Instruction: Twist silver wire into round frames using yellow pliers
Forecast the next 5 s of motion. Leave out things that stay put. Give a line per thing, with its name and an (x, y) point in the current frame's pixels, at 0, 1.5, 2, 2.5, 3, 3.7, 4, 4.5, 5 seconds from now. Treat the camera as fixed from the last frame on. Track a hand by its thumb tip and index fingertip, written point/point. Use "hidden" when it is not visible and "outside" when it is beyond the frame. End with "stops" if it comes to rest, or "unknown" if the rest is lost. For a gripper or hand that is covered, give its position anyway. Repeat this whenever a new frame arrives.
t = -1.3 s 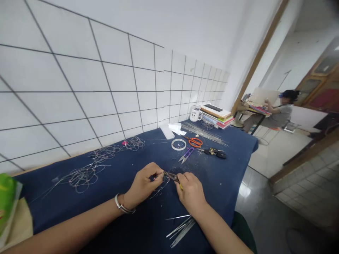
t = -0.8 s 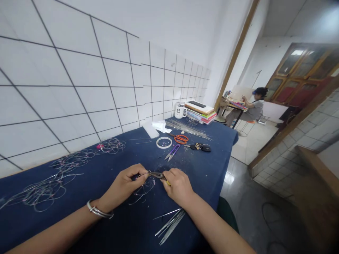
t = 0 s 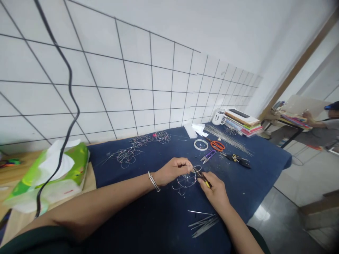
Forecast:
yellow-handled pliers: (205, 180) (202, 177) (207, 175) (202, 175) (201, 175) (201, 177) (203, 177) (209, 171) (207, 172)
round silver wire frame: (187, 178) (185, 177) (185, 175) (188, 172) (189, 171) (189, 173) (187, 173) (190, 180) (191, 184)
left hand: (192, 169)/(192, 172) (191, 168)/(191, 171) (189, 166)/(189, 170) (187, 168)/(188, 171) (189, 167)/(191, 168) (188, 168)/(189, 171) (187, 167)/(187, 170) (194, 172)/(193, 175) (196, 176)/(195, 179)
right hand: (201, 181)/(199, 178) (201, 181)/(200, 177) (205, 178)/(204, 173) (200, 179)/(201, 172) (200, 179)/(200, 173) (201, 180)/(200, 175) (202, 180)/(201, 175) (205, 176)/(203, 174) (203, 176)/(201, 179)

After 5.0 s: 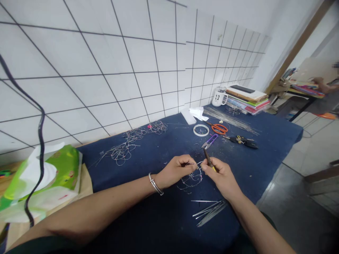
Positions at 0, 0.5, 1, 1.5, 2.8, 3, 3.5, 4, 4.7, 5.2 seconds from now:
yellow-handled pliers: (209, 162) (211, 162) (210, 162) (209, 164) (195, 142) (195, 142) (193, 145) (193, 145) (195, 145) (198, 143)
round silver wire frame: (192, 176) (193, 179) (194, 179) (192, 181) (183, 157) (183, 157) (182, 156) (184, 157) stops
left hand: (196, 167)/(196, 170) (199, 174)/(201, 173) (201, 181)/(199, 173) (198, 176)/(196, 171) (188, 152)/(187, 147) (188, 152)/(188, 149) (186, 149)/(185, 146) (187, 150)/(187, 148) (190, 151)/(188, 149) (191, 153)/(188, 152)
right hand: (204, 166)/(204, 169) (206, 166)/(206, 168) (205, 165)/(205, 168) (203, 163)/(203, 165) (191, 145)/(192, 147) (191, 145)/(192, 148) (190, 150)/(190, 151) (191, 150)/(190, 151) (192, 151)/(191, 149) (193, 148)/(193, 147)

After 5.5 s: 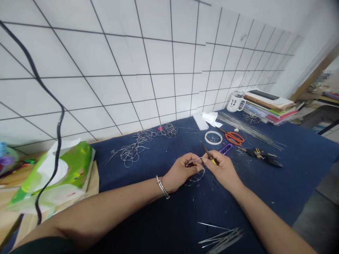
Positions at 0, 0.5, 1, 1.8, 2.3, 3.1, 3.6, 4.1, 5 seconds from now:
round silver wire frame: (196, 172) (195, 170) (195, 170) (194, 171) (195, 169) (192, 164) (186, 157) stops
left hand: (203, 168)/(200, 163) (201, 165)/(199, 161) (201, 166)/(199, 162) (201, 166)/(199, 162) (201, 165)/(200, 161) (197, 160)/(196, 156) (191, 151)/(189, 148) stops

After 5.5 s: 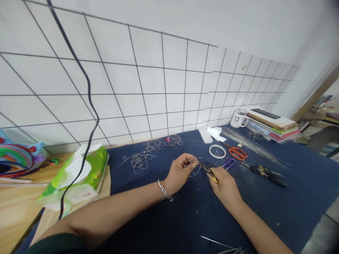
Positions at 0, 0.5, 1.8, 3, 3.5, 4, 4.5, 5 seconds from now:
right hand: (212, 175)/(209, 172) (211, 176)/(208, 173) (210, 176)/(208, 176) (209, 177)/(207, 179) (207, 177)/(208, 181) (211, 176)/(210, 175) stops

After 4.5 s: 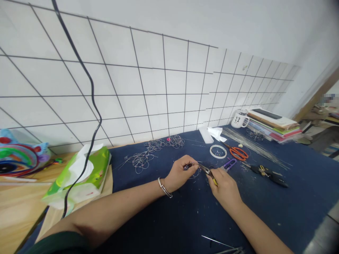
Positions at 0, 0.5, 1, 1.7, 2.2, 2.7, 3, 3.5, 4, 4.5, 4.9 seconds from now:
left hand: (197, 166)/(197, 167) (198, 166)/(198, 168) (199, 166)/(199, 167) (200, 170)/(202, 173) (201, 173)/(201, 174) (201, 172)/(201, 173) (200, 169)/(200, 170) (199, 168)/(198, 170) (201, 171)/(200, 172) (201, 173)/(200, 175) (202, 173)/(201, 176)

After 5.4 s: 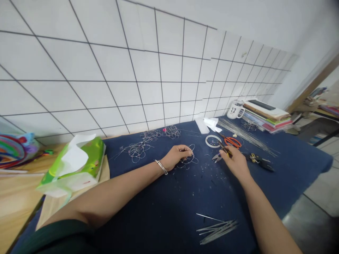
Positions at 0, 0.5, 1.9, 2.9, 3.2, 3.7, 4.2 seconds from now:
yellow-handled pliers: (225, 150) (216, 163) (226, 160) stops
round silver wire frame: (187, 157) (189, 160) (190, 161) (196, 165) stops
left hand: (193, 153)/(193, 154) (195, 154)/(194, 153) (191, 151)/(190, 151) (194, 156)/(193, 157) (194, 162)/(196, 161) (190, 162)/(193, 162) (190, 160)/(192, 159)
right hand: (222, 152)/(223, 151) (214, 165)/(216, 162) (200, 153)/(197, 152) (201, 156)/(200, 158) stops

